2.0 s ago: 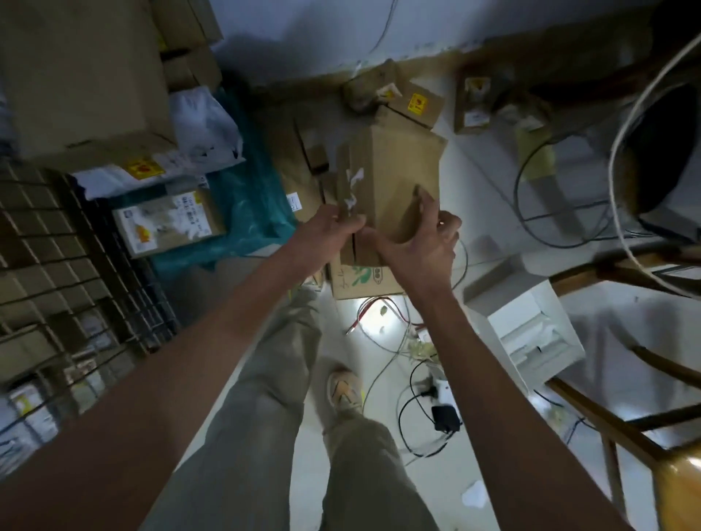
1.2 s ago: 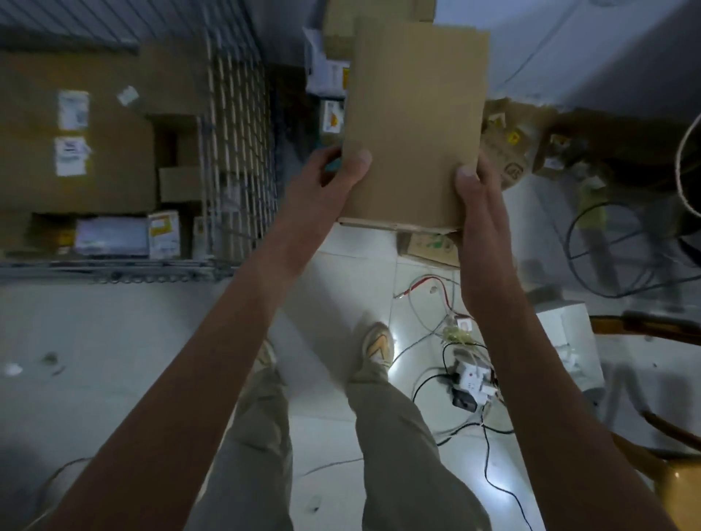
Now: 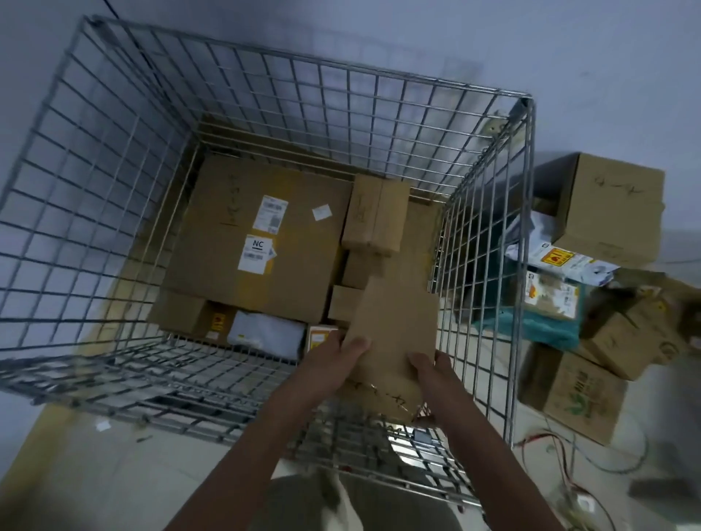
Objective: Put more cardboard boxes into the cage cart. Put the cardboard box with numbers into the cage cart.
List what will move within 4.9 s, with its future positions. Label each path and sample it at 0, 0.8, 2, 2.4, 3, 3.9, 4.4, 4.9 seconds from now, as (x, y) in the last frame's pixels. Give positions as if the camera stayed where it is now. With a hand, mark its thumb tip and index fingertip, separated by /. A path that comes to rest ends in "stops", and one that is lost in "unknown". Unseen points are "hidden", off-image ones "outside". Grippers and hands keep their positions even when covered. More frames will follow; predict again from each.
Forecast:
plain brown cardboard box: (392, 339) (232, 193) hidden hidden hidden hidden hidden hidden
cardboard box marked 4-3: hidden hidden (621, 345) (621, 345) (621, 345) (621, 345) (628, 347) outside
left hand: (367, 327)/(355, 326) (190, 184)/(189, 189) (549, 508)/(554, 418) outside (584, 492)/(575, 448) (653, 396)/(621, 375) (628, 343)/(613, 333) outside
right hand: (412, 349)/(419, 349) (229, 202)/(241, 200) (556, 510)/(580, 480) outside outside outside (649, 361)/(645, 364) outside

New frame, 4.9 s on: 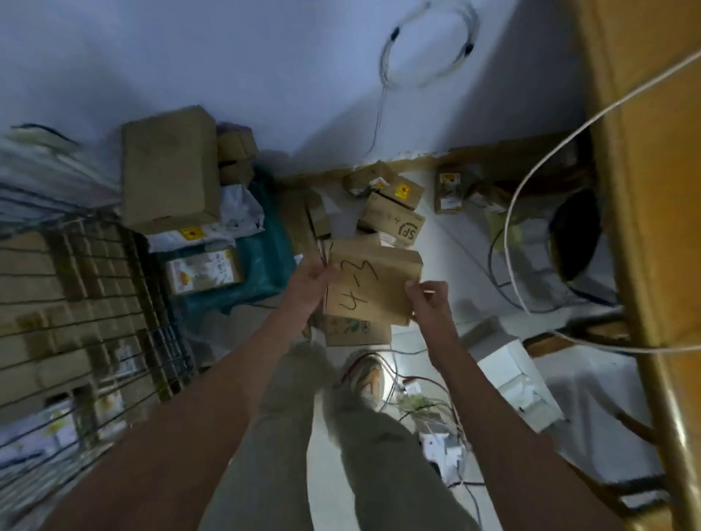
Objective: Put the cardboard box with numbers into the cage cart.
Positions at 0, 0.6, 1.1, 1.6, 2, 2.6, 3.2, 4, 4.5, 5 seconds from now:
cardboard box marked 4-3: (370, 282) outside outside outside outside outside stops

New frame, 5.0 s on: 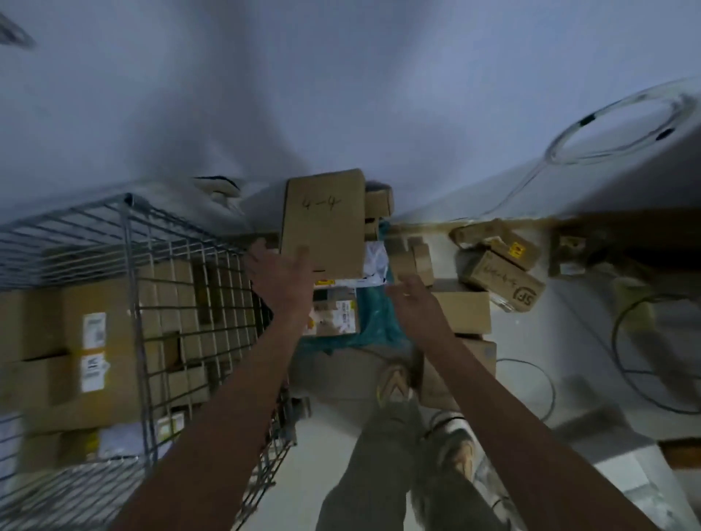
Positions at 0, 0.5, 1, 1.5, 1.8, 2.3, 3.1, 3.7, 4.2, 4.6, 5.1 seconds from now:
cardboard box marked 4-4: (323, 223) (322, 225) (353, 307) outside outside outside (54, 322) (86, 318) (71, 319) stops
left hand: (307, 246)/(274, 246) (297, 259)/(295, 266) (304, 368)/(292, 337) outside outside outside outside/(8, 380) (26, 408)/(31, 372) (27, 419)/(31, 380) (29, 416)/(33, 379) outside
right hand: (389, 286)/(396, 280) (352, 249)/(360, 249) (399, 362)/(405, 329) unknown

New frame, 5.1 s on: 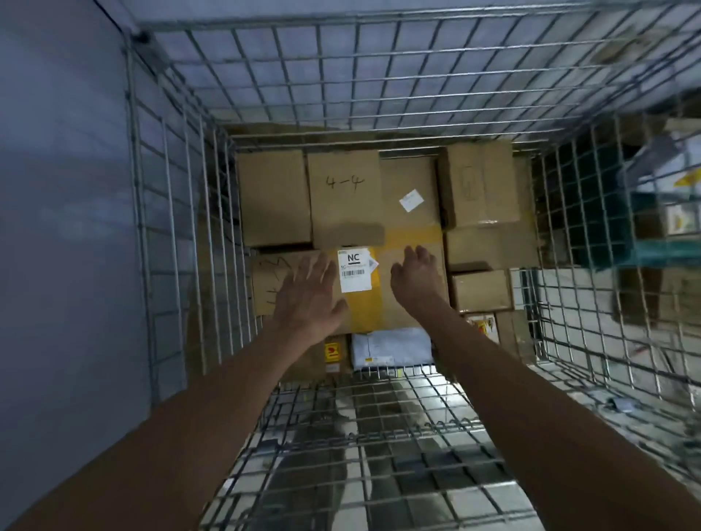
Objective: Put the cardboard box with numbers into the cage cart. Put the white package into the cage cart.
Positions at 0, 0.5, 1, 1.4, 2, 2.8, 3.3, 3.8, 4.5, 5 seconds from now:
white mailer with yellow sticker: (663, 164) (663, 164) (663, 164) (663, 164) (663, 164) (678, 172) outside outside (451, 340) (385, 274)
left hand: (346, 295)/(331, 256) (628, 351)/(596, 292) outside outside outside outside/(665, 145) outside unknown
right hand: (400, 266)/(410, 254) (615, 354)/(613, 322) outside outside outside outside outside outside (523, 336)/(519, 338) (417, 277)/(427, 276)

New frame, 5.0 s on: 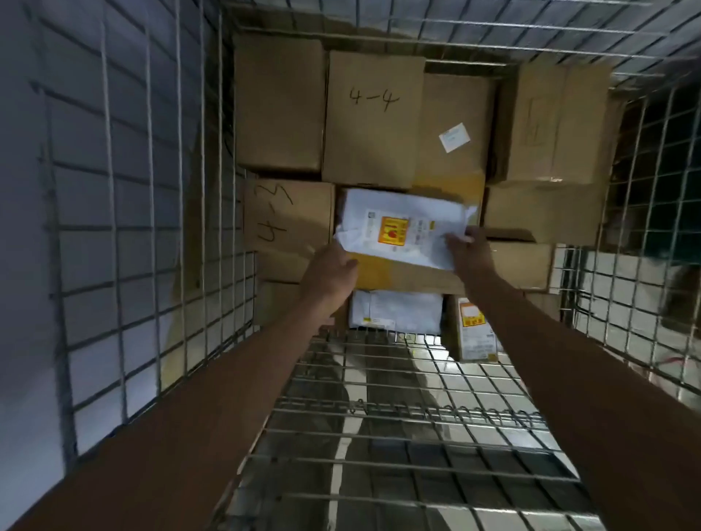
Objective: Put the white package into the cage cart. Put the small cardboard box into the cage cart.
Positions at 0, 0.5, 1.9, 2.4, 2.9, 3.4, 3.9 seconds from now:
left hand: (354, 259)/(356, 263) (338, 277)/(334, 270) unknown
right hand: (442, 238)/(454, 239) (453, 238)/(465, 246) outside outside outside outside outside

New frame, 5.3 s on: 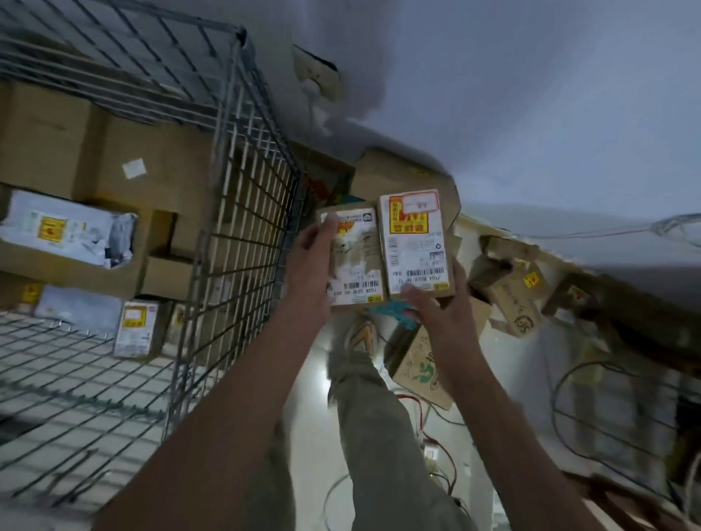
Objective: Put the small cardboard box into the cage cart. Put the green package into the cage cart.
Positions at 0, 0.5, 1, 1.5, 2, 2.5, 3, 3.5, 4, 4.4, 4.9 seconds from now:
small box with torn label: (353, 255) outside outside outside outside outside outside hidden hidden hidden hidden
small box with yellow fragile sticker: (416, 243) (90, 495) outside outside outside outside outside outside outside outside hidden
left hand: (339, 221)/(337, 229) outside outside outside outside outside outside outside (323, 408)/(331, 370) (335, 318)/(324, 322) (361, 163)/(360, 181)
right hand: (405, 290)/(435, 255) outside/(141, 487) outside outside outside outside outside/(14, 306) outside (331, 430)/(354, 414) (413, 341)/(408, 339) (463, 206)/(458, 228)

